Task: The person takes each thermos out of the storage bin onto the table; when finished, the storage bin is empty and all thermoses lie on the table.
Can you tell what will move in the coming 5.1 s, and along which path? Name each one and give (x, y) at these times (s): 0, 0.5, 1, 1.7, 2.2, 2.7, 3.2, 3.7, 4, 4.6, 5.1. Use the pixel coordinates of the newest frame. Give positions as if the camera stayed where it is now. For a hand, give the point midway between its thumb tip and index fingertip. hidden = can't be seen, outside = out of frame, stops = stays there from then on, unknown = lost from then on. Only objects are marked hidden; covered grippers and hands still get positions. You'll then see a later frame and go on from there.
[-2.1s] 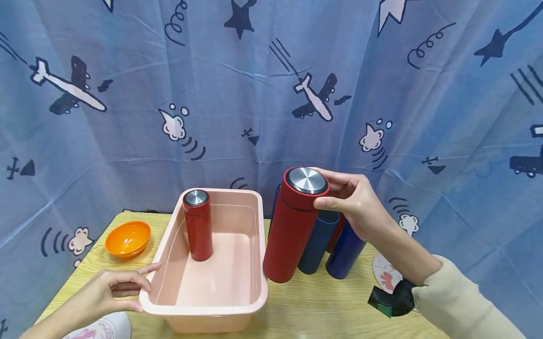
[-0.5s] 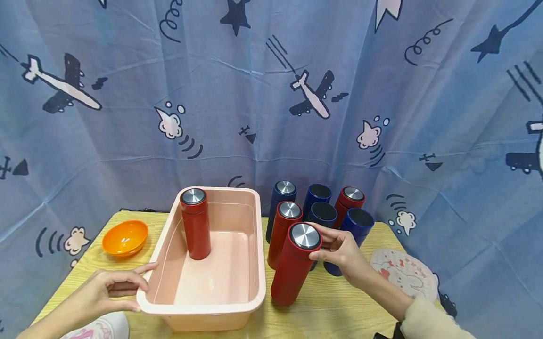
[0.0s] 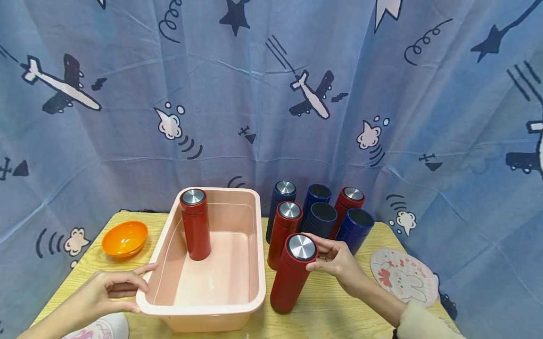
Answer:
red thermos with silver lid: (292, 274) (289, 273) (284, 268) (285, 264) (292, 253) stops
right hand: (312, 247) (310, 247) (305, 242) (304, 239) (315, 236) (339, 230) (332, 218) (304, 199) (281, 188) (228, 179) (210, 180)

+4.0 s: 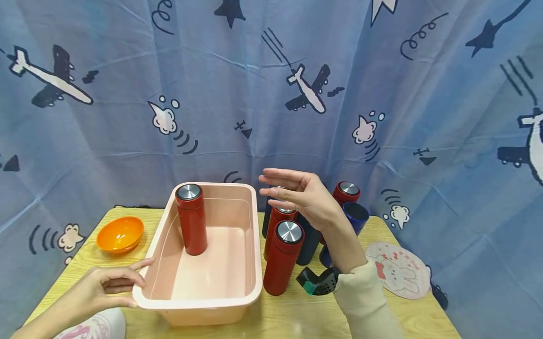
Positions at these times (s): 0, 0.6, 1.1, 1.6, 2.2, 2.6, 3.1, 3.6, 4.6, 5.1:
red thermos with silver lid: (193, 219) (193, 219) (193, 219) (193, 219) (192, 219) (192, 219) (191, 219) (198, 217) (203, 217) (207, 226)
right hand: (277, 184) (224, 174) (206, 175) (207, 182) (203, 190) (198, 195) (200, 195) (204, 191) (215, 188) (219, 198)

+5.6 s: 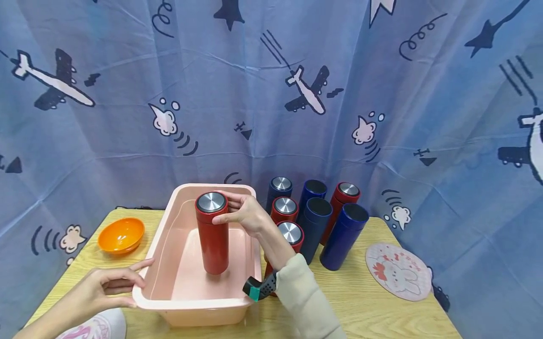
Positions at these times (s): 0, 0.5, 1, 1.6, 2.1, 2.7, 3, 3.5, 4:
red thermos with silver lid: (214, 234) (221, 239) (230, 240) (235, 237) (244, 224) (275, 229) (292, 237) (313, 251) (325, 261)
right hand: (225, 206) (232, 212) (242, 210) (247, 205) (263, 184) (297, 188) (315, 197) (335, 214) (347, 227)

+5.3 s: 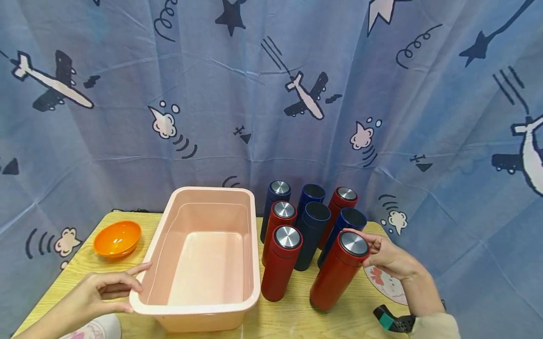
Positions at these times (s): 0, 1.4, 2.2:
red thermos with silver lid: (338, 271) (320, 264) hidden
right hand: (360, 245) (340, 240) unknown

